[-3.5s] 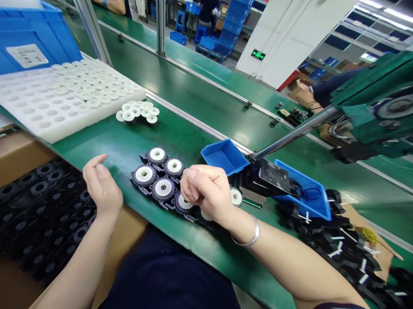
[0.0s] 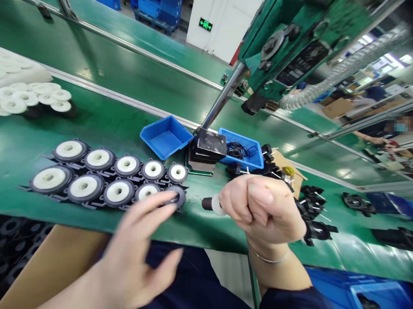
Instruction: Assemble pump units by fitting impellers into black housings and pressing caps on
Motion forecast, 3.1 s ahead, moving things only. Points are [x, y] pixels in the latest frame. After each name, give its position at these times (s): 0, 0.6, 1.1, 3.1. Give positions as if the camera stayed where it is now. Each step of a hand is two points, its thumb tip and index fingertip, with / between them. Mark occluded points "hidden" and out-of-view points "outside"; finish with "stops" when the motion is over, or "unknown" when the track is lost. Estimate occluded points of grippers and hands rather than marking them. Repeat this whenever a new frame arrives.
small screwdriver: [216, 204] [240, 230] [240, 228] [272, 216]
left hand: [190, 239]/[194, 199] [239, 235]/[231, 228] [239, 230]/[230, 233] [211, 214]/[211, 206]
right hand: [259, 191]/[267, 222] [260, 220]/[268, 247] [256, 219]/[266, 245] [363, 216]/[345, 246]

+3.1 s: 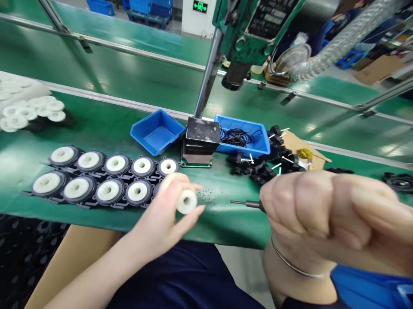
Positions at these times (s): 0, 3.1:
right hand: [366, 196]/[353, 239] [79, 162]/[121, 189]

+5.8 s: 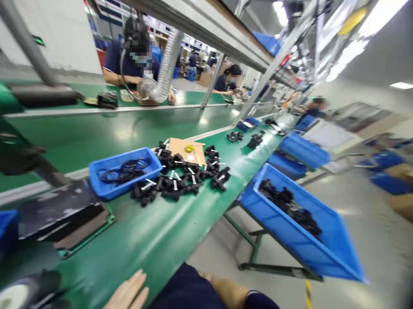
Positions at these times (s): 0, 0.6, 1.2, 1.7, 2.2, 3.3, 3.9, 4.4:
white impeller: hidden hidden outside outside [116, 274] hidden [120, 262] [125, 261]
black pump housing: hidden hidden outside outside [116, 280] [110, 277] [117, 268] [122, 265]
black pump cap with white shaft: hidden hidden hidden [151, 212] [135, 222] [111, 262] [115, 250] [133, 209]

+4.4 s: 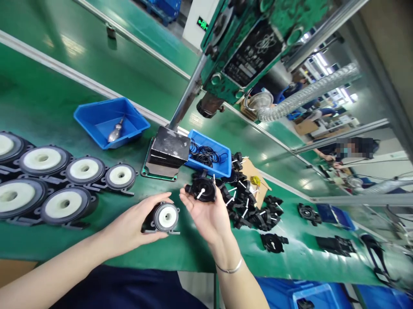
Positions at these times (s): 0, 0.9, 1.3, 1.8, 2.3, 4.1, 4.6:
black pump housing: [165, 218] [156, 219] [153, 221] [154, 223] [155, 223] [182, 134] [180, 134]
black pump cap with white shaft: [202, 189] [168, 213] [168, 214] [168, 216] [169, 215] [190, 126] [188, 125]
left hand: [164, 231]/[169, 195] [164, 231]/[170, 195] [163, 230]/[173, 205] [162, 230]/[172, 209] [162, 230]/[171, 208] [186, 149]/[184, 120] [185, 150]/[183, 119]
right hand: [211, 180]/[192, 184] [166, 221]/[173, 209] [163, 221]/[175, 212] stops

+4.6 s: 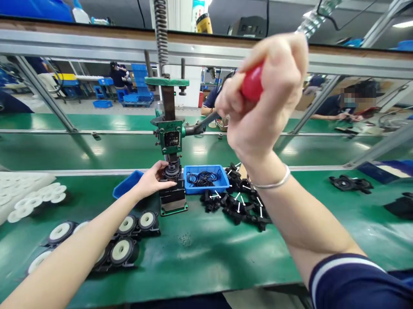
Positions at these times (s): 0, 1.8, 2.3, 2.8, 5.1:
black pump housing: [170, 176] hidden [195, 248] [194, 248] [327, 240]
black pump cap with white shaft: [172, 169] hidden [199, 240] [199, 241] [324, 231]
press lever with red knob: [229, 103] hidden hidden hidden [198, 111]
right hand: [271, 84]/[250, 105] [220, 183]/[215, 178] [197, 251]/[201, 218] [197, 250]/[199, 219] [341, 236]/[313, 222]

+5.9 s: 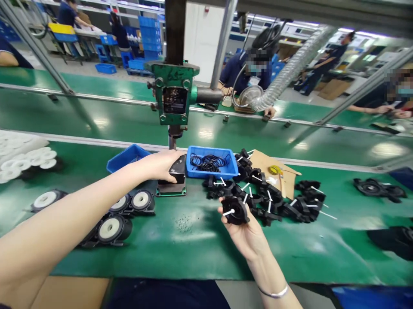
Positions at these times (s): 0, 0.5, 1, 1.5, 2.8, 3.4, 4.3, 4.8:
black pump housing with white impeller: [141, 200] [141, 200] [162, 215] [183, 230] [174, 238] [171, 241] [171, 240] [166, 158]
black pump cap with white shaft: [235, 210] [230, 219] [221, 210] [205, 209] [183, 229] [184, 231] [182, 232] [171, 150]
press lever with red knob: [223, 45] [223, 45] [223, 45] [223, 45] [223, 45] [223, 45] [223, 45] outside
right hand: [243, 203]/[231, 198] [240, 211]/[230, 207] [234, 207]/[223, 203] [208, 202]/[207, 202] [183, 238]/[188, 225] [182, 238]/[188, 229] [182, 238]/[190, 222] unknown

